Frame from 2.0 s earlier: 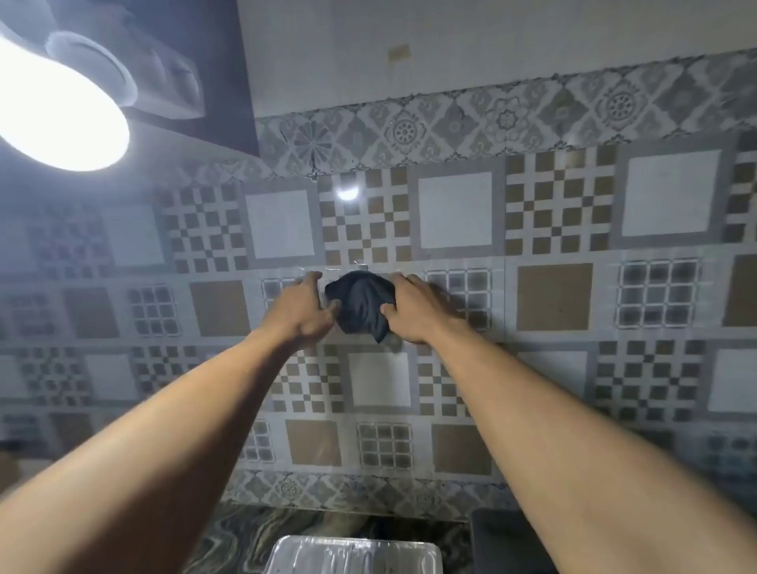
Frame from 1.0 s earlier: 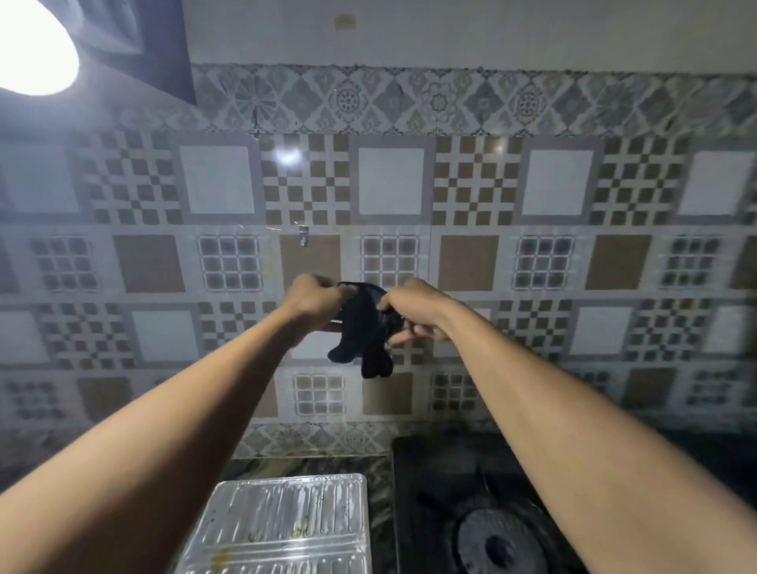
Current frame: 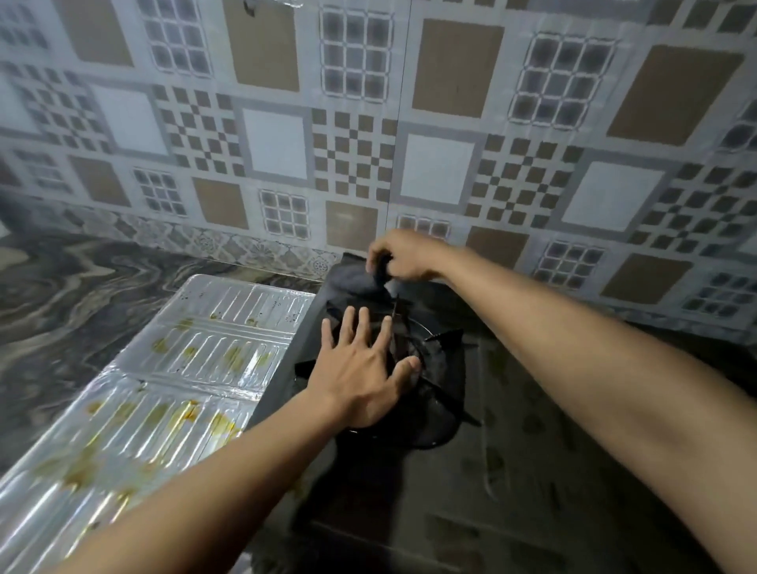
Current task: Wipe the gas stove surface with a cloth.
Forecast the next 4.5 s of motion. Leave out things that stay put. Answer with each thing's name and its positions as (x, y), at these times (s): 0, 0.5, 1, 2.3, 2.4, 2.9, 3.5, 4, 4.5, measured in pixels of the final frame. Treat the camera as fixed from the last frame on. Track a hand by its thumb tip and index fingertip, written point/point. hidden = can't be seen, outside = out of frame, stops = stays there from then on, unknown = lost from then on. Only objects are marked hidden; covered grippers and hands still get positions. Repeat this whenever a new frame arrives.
dark gray cloth: (361, 279) (350, 291) (391, 285) (521, 307) (536, 309) (566, 320) (574, 352) (487, 351) (485, 411)
left hand: (413, 355)/(387, 311) (397, 347)/(373, 307) (402, 349)/(383, 309) (453, 327)/(438, 297) (452, 327)/(442, 297) (465, 353)/(461, 309) (461, 353)/(461, 310) (451, 356)/(456, 314) (464, 369)/(460, 324)
right hand: (396, 267)/(370, 273) (354, 283)/(336, 268) (397, 281)/(370, 272) (527, 318)/(529, 291) (536, 313)/(546, 294) (565, 318)/(567, 306) (575, 363)/(583, 333) (495, 350)/(490, 330) (489, 418)/(488, 380)

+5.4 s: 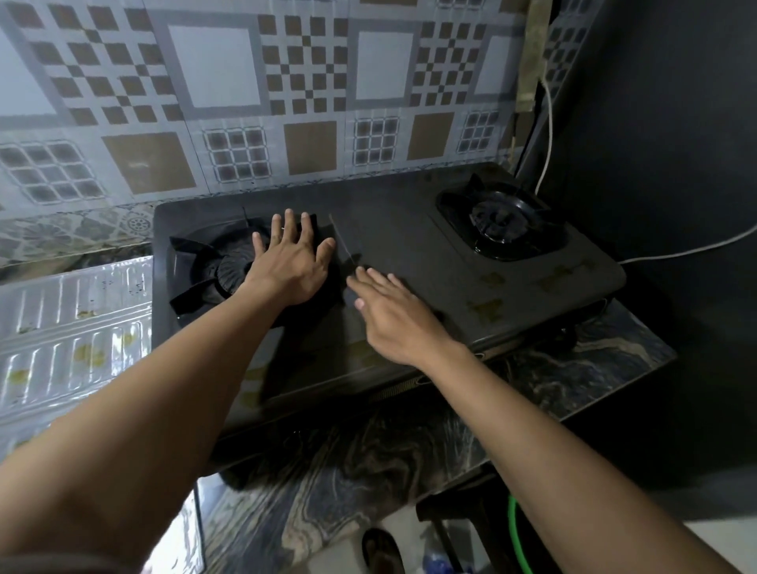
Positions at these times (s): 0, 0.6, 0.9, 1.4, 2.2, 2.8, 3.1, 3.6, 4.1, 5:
dark gray cloth: (355, 291) (429, 295) (435, 280) (404, 321) (489, 306) (521, 301) (567, 287) (580, 263) (539, 224) (493, 190)
left hand: (329, 242)/(303, 214) (338, 271)/(321, 244) (332, 272)/(322, 246) (336, 271)/(325, 249) (423, 288)/(404, 255) (452, 290)/(426, 260) (450, 289)/(426, 257) (454, 281)/(418, 238) (451, 264)/(413, 233) (439, 256)/(396, 227)
right hand: (364, 299)/(353, 273) (440, 303)/(435, 278) (444, 291)/(443, 263) (401, 346)/(390, 315) (496, 314)/(494, 291) (530, 309)/(529, 290) (576, 292)/(578, 278) (589, 262)/(575, 254) (542, 223)/(529, 217) (492, 189)/(484, 183)

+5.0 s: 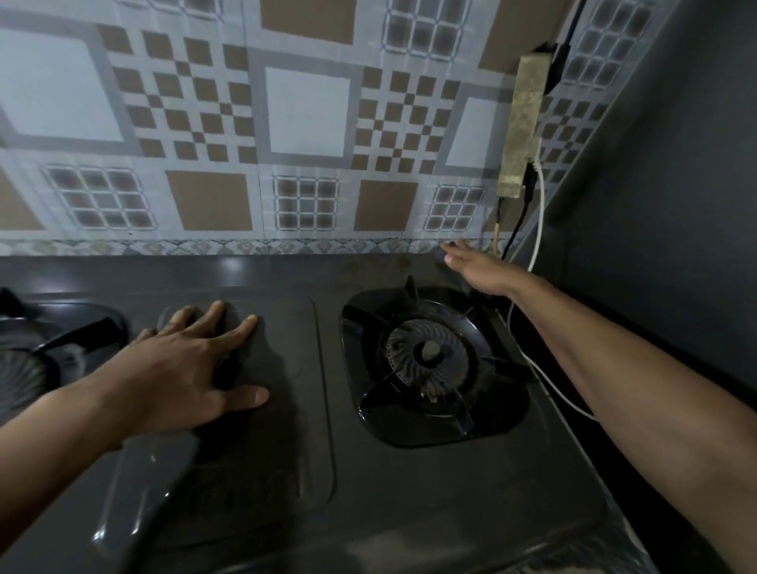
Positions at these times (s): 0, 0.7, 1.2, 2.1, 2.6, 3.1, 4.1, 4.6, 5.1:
dark gray cloth: (450, 256) (380, 251) (376, 260) (270, 279) (244, 359) outside outside outside outside
left hand: (265, 394)/(261, 307) (244, 397)/(245, 307) (244, 393)/(245, 303) (237, 389)/(227, 303) (145, 379)/(170, 341) outside outside outside outside
right hand: (444, 255)/(441, 244) (381, 260)/(379, 244) (391, 271)/(367, 257) (287, 296)/(284, 287) (264, 381)/(254, 337) outside/(75, 528) outside outside outside

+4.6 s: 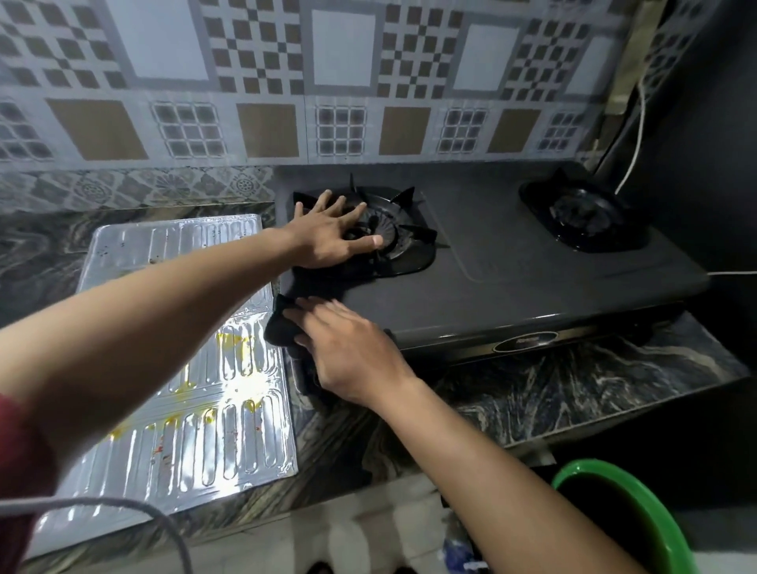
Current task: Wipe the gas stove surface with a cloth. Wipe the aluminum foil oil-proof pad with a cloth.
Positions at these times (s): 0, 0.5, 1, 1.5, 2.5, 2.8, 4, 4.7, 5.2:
dark gray cloth: (290, 325) (394, 294) (382, 266) (210, 289) (143, 269) (151, 264) (125, 261) (209, 239) (214, 235)
left hand: (382, 240)/(364, 203) (333, 192)/(341, 192) (356, 241)/(340, 231) (134, 222)/(121, 221) (102, 262)/(104, 251) (115, 289)/(111, 277) (83, 286)/(91, 228) (88, 284)/(96, 226) (75, 315)/(94, 248)
right hand: (304, 335)/(298, 313) (394, 264)/(374, 250) (395, 227)/(374, 185) (220, 245)/(222, 212) (158, 236)/(136, 235) (138, 237)/(131, 236) (116, 264)/(105, 241) (197, 232)/(203, 215) (199, 231)/(209, 215)

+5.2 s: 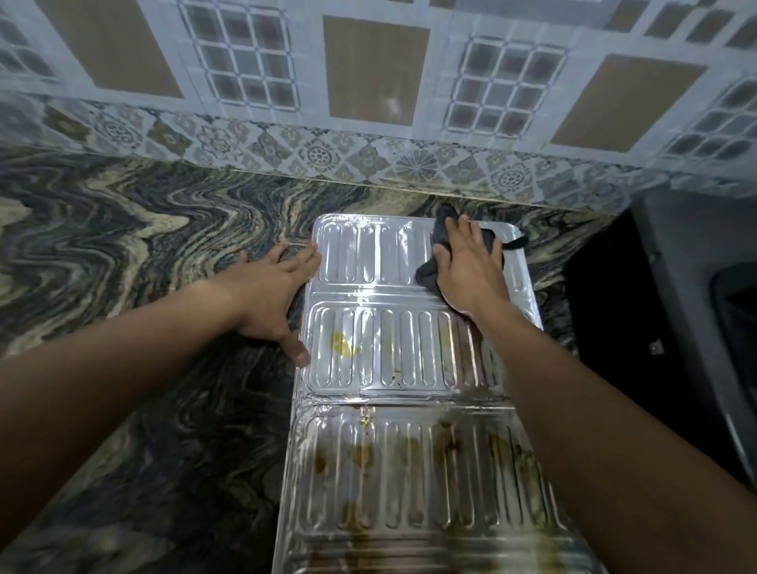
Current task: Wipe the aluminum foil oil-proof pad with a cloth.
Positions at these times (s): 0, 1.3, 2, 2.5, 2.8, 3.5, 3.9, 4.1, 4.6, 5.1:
dark gray cloth: (459, 252) (451, 360) (488, 376) (422, 438) (529, 451) (426, 514) (512, 512) (347, 573) outside outside
left hand: (310, 366)/(320, 249) (308, 373)/(318, 252) (321, 428)/(328, 281) (317, 432)/(323, 282) (317, 433)/(324, 281) (318, 431)/(319, 280) (315, 430)/(324, 299) (316, 414)/(328, 301) (318, 431)/(327, 305) (320, 429)/(330, 302)
right hand: (445, 245)/(454, 219) (451, 358)/(444, 315) (459, 377)/(474, 337) (404, 454)/(400, 402) (506, 452)/(524, 411) (409, 529)/(408, 469) (483, 512)/(498, 462) outside/(320, 539) outside/(463, 560) outside

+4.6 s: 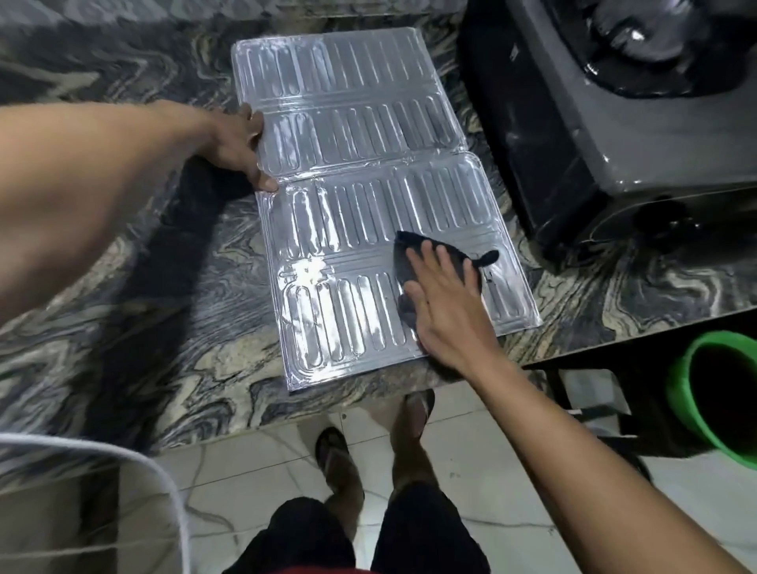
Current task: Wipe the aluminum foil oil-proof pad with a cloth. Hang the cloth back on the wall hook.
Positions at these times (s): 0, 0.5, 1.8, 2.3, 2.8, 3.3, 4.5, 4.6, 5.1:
dark gray cloth: (432, 272) (314, 334) (519, 312) (663, 137) outside outside hidden hidden hidden
left hand: (283, 194)/(262, 118) (283, 192)/(264, 116) (484, 307)/(461, 302) (522, 83)/(500, 82) unknown
right hand: (415, 280)/(414, 248) (301, 359)/(287, 321) (513, 266)/(516, 256) (643, 90)/(614, 70) outside unknown

